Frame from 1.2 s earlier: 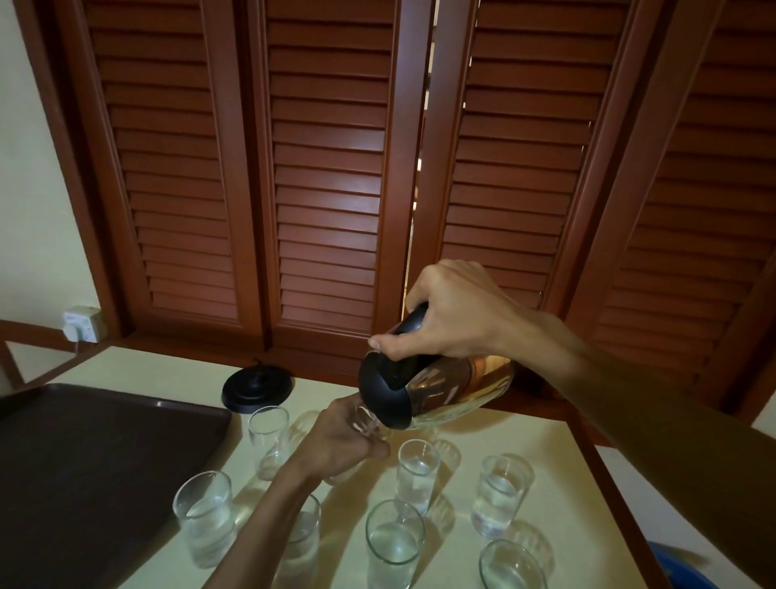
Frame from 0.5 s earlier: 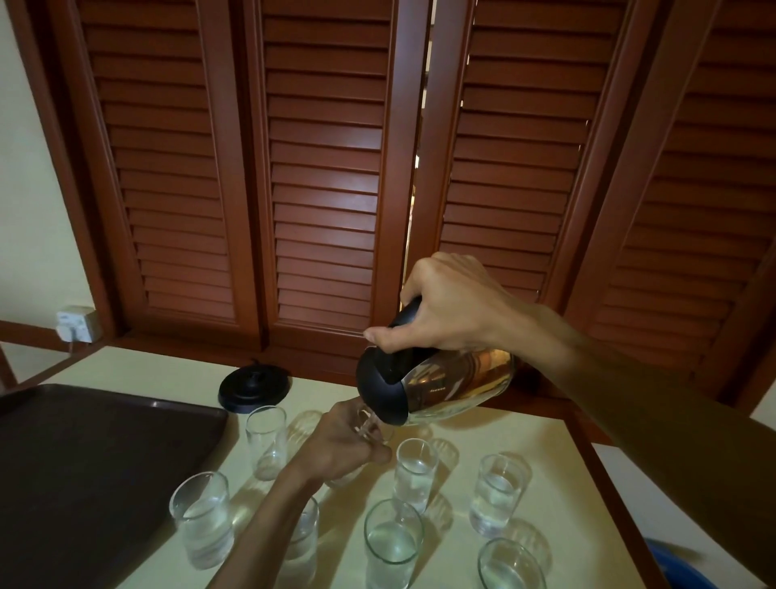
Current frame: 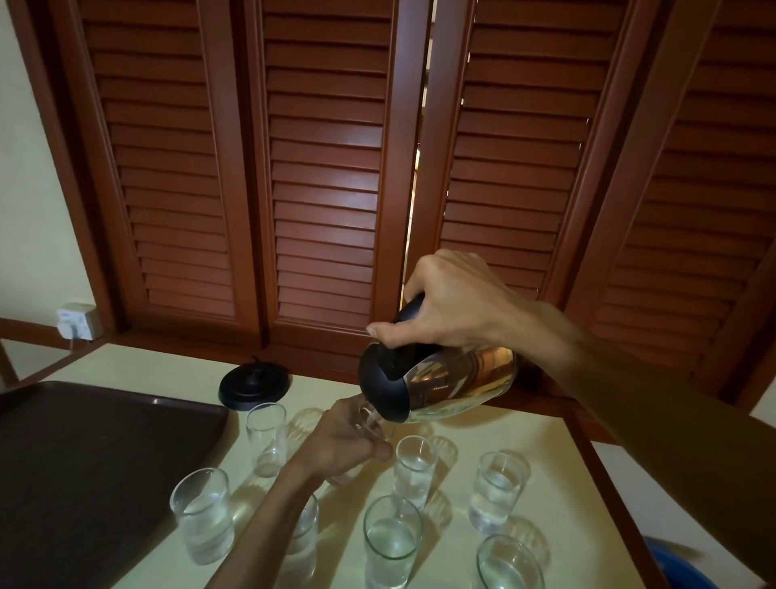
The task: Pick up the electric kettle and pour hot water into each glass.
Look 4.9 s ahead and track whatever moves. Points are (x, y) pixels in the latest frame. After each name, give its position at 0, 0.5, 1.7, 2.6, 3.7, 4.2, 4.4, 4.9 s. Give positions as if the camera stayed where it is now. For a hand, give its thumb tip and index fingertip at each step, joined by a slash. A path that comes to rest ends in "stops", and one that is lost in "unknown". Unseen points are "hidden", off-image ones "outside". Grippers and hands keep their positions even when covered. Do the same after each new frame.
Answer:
steel electric kettle with black handle: (439, 370) (442, 369) (452, 380) (539, 412) (290, 374) (290, 351) (285, 345) (270, 339)
clear drinking glass: (358, 438) (352, 430) (338, 456) stops
clear drinking glass: (267, 438) (267, 438) (267, 438) (267, 438) (266, 399) (267, 419) (269, 425) (275, 428)
left hand: (385, 456)/(389, 425) (383, 441)/(382, 412) (351, 472)/(345, 439) (337, 412)/(325, 384) (245, 425)/(254, 401) (251, 440)/(261, 424) (254, 444)/(257, 431) (260, 448)/(263, 429)
right hand: (365, 325)/(430, 324) (383, 309)/(451, 319) (480, 273)/(490, 314) (633, 312)/(613, 340) (285, 283)/(321, 315) (242, 282)/(297, 295) (227, 290)/(290, 287) (209, 301)/(264, 282)

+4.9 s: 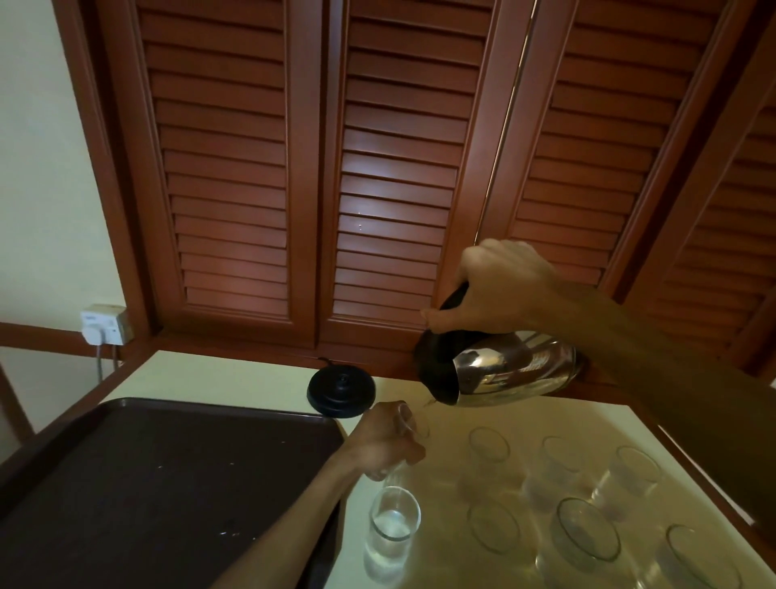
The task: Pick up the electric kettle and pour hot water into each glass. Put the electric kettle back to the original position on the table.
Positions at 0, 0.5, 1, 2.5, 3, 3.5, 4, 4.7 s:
steel electric kettle with black handle: (500, 359) (490, 365) (489, 368) (521, 400) (485, 388) (386, 330) (345, 345) (346, 349)
clear drinking glass: (401, 436) (403, 440) (404, 442) (404, 447) (403, 450) (410, 455) stops
left hand: (415, 460)/(410, 440) (415, 466)/(415, 443) (418, 467)/(418, 443) (412, 468)/(417, 442) (419, 479)/(418, 431) (349, 292)/(367, 299) (328, 313)/(311, 309) (333, 334)/(313, 322)
right hand: (415, 318)/(474, 298) (406, 323)/(467, 298) (403, 326)/(456, 307) (530, 306)/(548, 338) (561, 296)/(570, 334) (453, 283)/(450, 308) (391, 304)/(390, 326) (399, 311)/(394, 328)

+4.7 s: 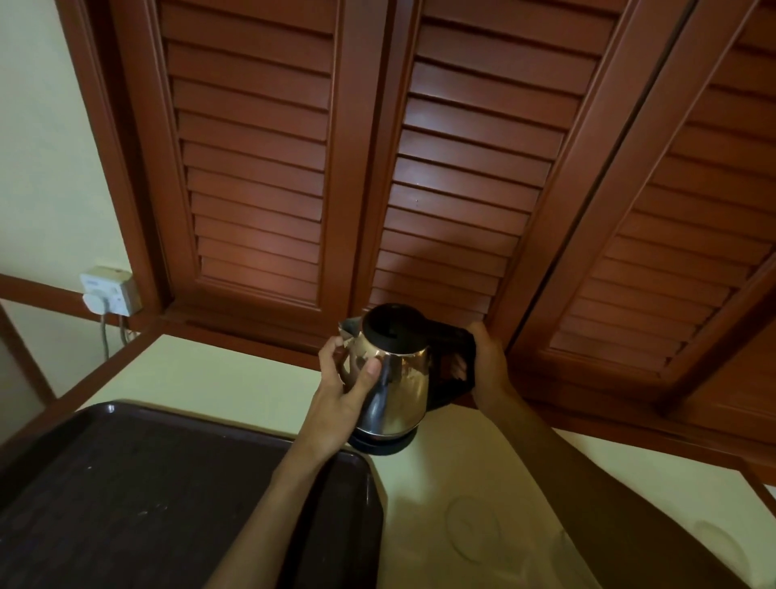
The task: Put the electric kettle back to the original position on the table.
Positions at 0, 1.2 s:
left hand: (379, 364)/(351, 334) (381, 392)/(360, 346)

